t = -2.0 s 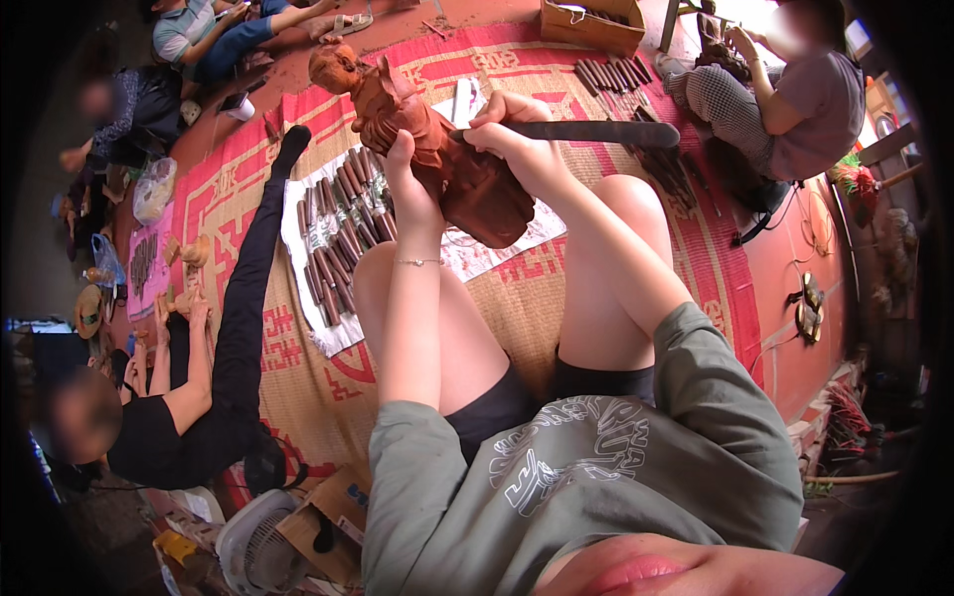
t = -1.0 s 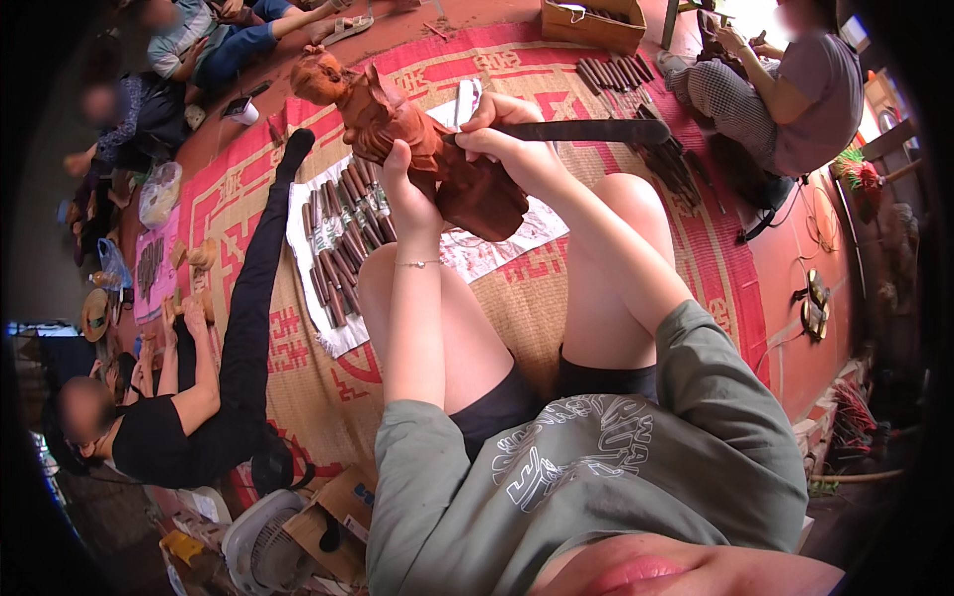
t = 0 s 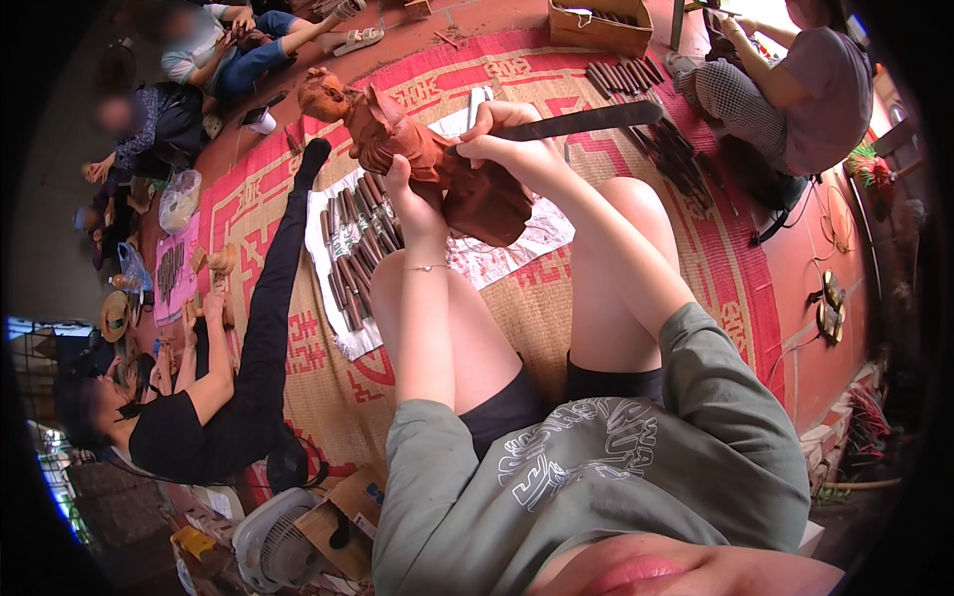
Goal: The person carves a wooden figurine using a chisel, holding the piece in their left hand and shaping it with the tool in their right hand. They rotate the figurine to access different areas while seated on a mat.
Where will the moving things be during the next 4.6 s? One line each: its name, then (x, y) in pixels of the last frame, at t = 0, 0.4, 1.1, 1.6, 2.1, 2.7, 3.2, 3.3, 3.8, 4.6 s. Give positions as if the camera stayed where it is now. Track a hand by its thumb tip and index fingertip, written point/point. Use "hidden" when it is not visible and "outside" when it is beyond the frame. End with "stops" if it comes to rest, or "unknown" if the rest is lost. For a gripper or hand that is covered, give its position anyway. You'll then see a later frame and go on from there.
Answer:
reddish-brown wooden figurine: (429, 161) (427, 161) (411, 163) (423, 165) (443, 169) (455, 178) (424, 179) (423, 178) (432, 182) (431, 173)
long flat dark metal chisel: (560, 125) (558, 117) (584, 113) (586, 110) (572, 112) (558, 143) (539, 170) (542, 171) (527, 179) (545, 180)
left hand: (387, 158)/(411, 123) (387, 160)/(412, 125) (374, 161)/(380, 128) (359, 154)/(396, 128) (392, 140)/(409, 129) (393, 146)/(423, 128) (358, 173)/(395, 144) (358, 174)/(395, 142) (368, 168)/(413, 142) (381, 153)/(402, 130)
right hand: (463, 147)/(477, 145) (462, 145)/(479, 146) (496, 131)/(514, 133) (500, 121)/(522, 122) (490, 142)/(506, 139) (478, 148)/(480, 147) (460, 181)/(465, 169) (460, 179)/(468, 168) (452, 176)/(464, 168) (472, 180)/(478, 172)

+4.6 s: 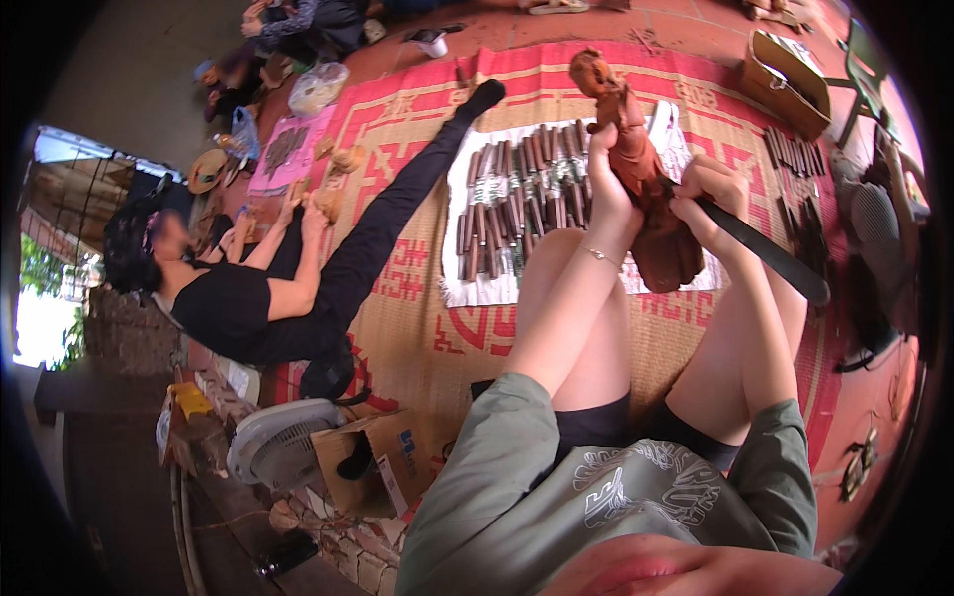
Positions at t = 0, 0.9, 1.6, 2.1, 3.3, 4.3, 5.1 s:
reddish-brown wooden figurine: (641, 173) (637, 172) (598, 171) (589, 170) (573, 173) (596, 175) (604, 175)
long flat dark metal chisel: (745, 235) (744, 226) (731, 172) (756, 179) hidden hidden (768, 214)
left hand: (603, 129)/(625, 117) (602, 128)/(626, 122) (552, 127)/(566, 117) (546, 126)/(561, 114) (547, 126)/(557, 117) (567, 125)/(575, 117) (556, 127)/(572, 118)
right hand: (682, 201)/(690, 196) (692, 199)/(701, 200) (725, 182)/(729, 185) (718, 148)/(708, 159) unknown

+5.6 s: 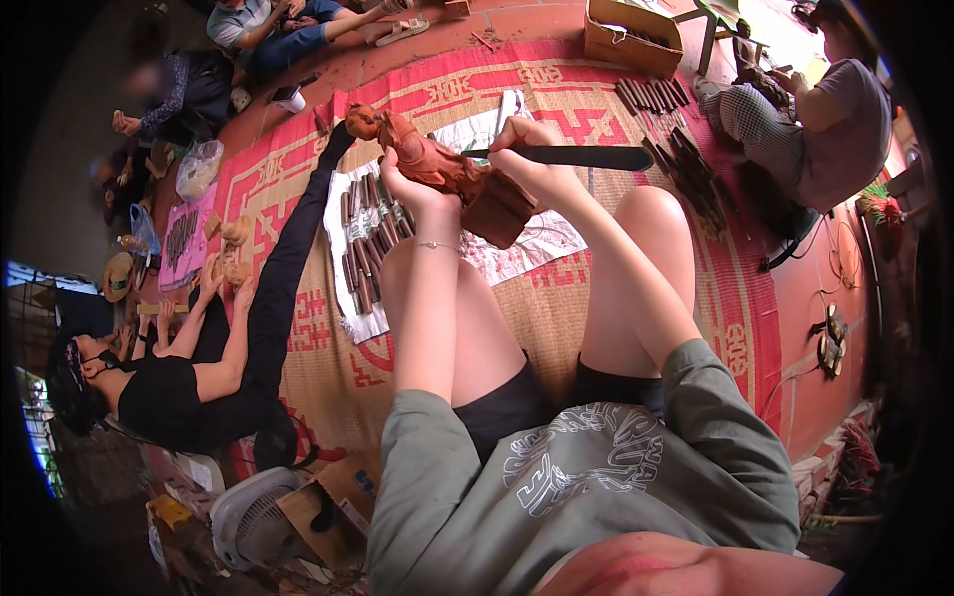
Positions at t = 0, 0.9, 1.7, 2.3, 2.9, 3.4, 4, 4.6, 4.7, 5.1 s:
left hand: (384, 151)/(414, 132) (383, 145)/(419, 130) (393, 140)/(421, 123) (405, 133)/(422, 115) (391, 137)/(414, 114) (391, 142)/(427, 127) (384, 143)/(417, 121) (392, 142)/(425, 125) stops

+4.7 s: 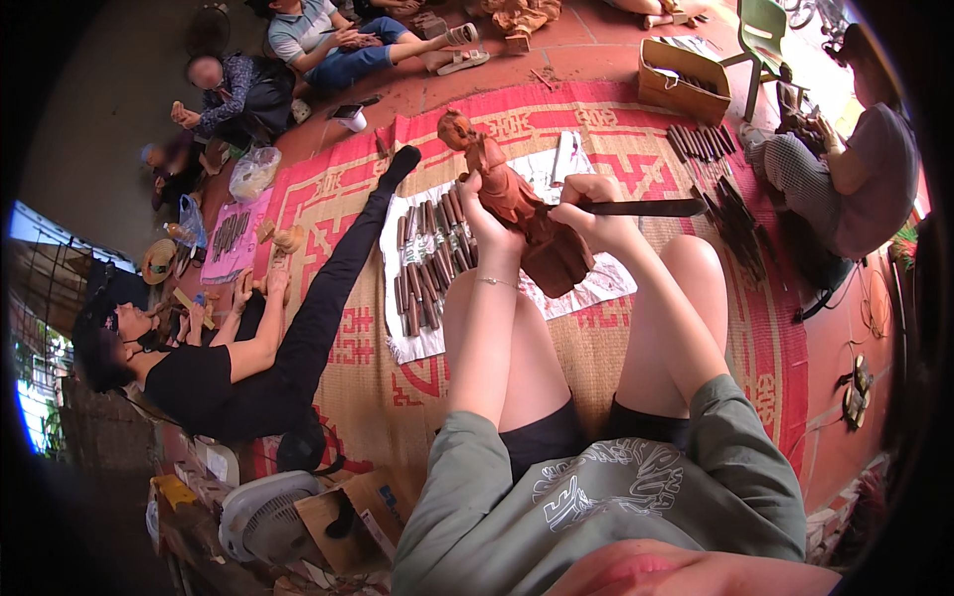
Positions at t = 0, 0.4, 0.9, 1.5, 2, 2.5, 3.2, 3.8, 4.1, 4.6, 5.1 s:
long flat dark metal chisel: (620, 209) (622, 209) (619, 213) (620, 214) (638, 202) (642, 202) (644, 216) (641, 207) (618, 215) (613, 218) (625, 216)
left hand: (469, 175)/(495, 164) (467, 177)/(493, 164) (465, 176)/(499, 164) (475, 178)/(505, 170) (473, 180)/(510, 173) (490, 177)/(509, 170) (471, 178)/(492, 169) (468, 184)/(488, 169) (472, 182)/(497, 171) (473, 173)/(507, 172) (489, 169)/(519, 163)
right hand: (557, 209)/(571, 212) (561, 211)/(574, 215) (561, 213)/(574, 216) (566, 215)/(581, 215) (577, 211)/(594, 212) (583, 213)/(595, 212) (583, 209)/(594, 203) (574, 197)/(592, 201) (555, 204)/(568, 206) (555, 210)/(568, 208) (562, 206)/(578, 208)

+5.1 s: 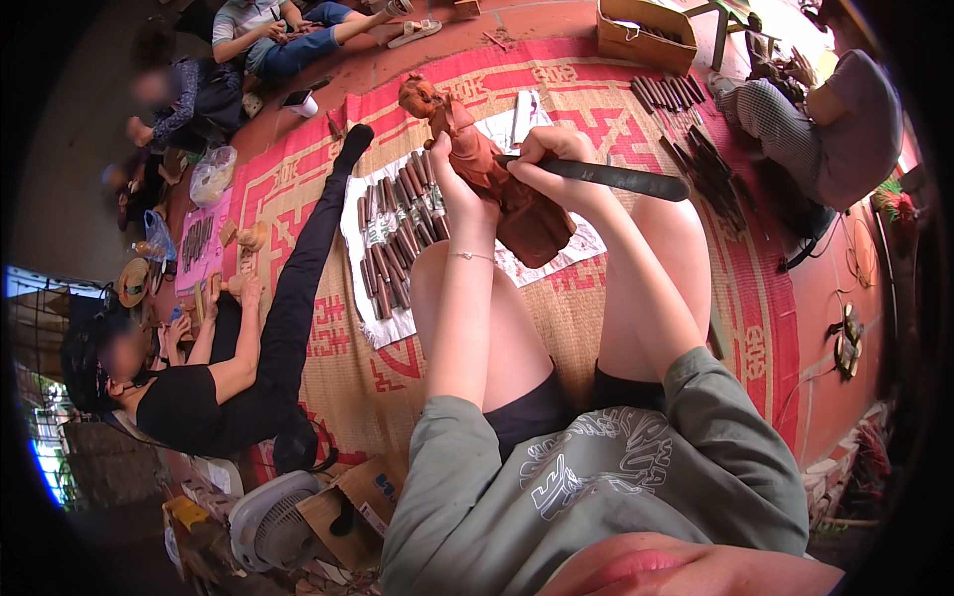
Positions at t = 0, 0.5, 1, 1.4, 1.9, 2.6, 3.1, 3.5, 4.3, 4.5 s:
reddish-brown wooden figurine: (486, 168) (481, 170) (488, 171) (486, 169) (489, 167) (494, 167) (505, 173) (495, 174) (503, 172) (505, 173)
long flat dark metal chisel: (590, 173) (597, 172) (593, 180) (603, 174) (606, 174) (624, 170) (603, 134) (600, 136) (615, 151) (615, 143)
right hand: (519, 169)/(537, 168) (521, 170)/(535, 171) (518, 171)/(530, 171) (522, 170)/(540, 174) (530, 174)/(548, 179) (544, 174)/(556, 172) (524, 161)/(545, 155) (522, 161)/(542, 163) (535, 164)/(552, 167) (535, 166)/(553, 168)

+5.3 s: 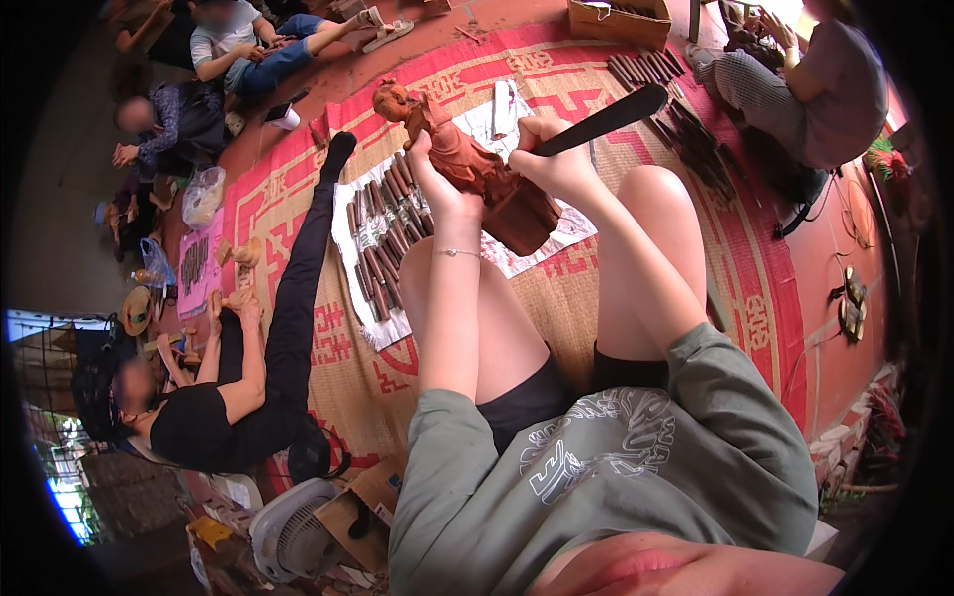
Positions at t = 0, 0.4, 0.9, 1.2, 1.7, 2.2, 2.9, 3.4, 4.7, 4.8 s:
reddish-brown wooden figurine: (474, 167) (467, 164) (431, 176) (407, 201) (466, 273) (500, 304) (486, 291) stops
long flat dark metal chisel: (587, 130) (573, 146) (609, 147) (663, 148) (705, 194) (650, 293) (596, 299) (606, 290) (626, 262) (636, 237)
left hand: (415, 135)/(436, 118) (420, 133)/(438, 117) (406, 147)/(397, 142) (380, 173)/(365, 168) (436, 271)/(405, 242) (452, 300)/(471, 265) (438, 291)/(462, 257) (440, 284)/(468, 252) (440, 291)/(455, 250) (442, 294)/(455, 250)
right hand: (514, 157)/(533, 160) (502, 161)/(514, 160) (551, 149)/(562, 148) (601, 138)/(611, 139) (608, 181)/(629, 170) (561, 299)/(582, 293) (525, 297)/(538, 291) (533, 291)/(546, 287) (551, 282)/(567, 282) (560, 263)/(574, 261)

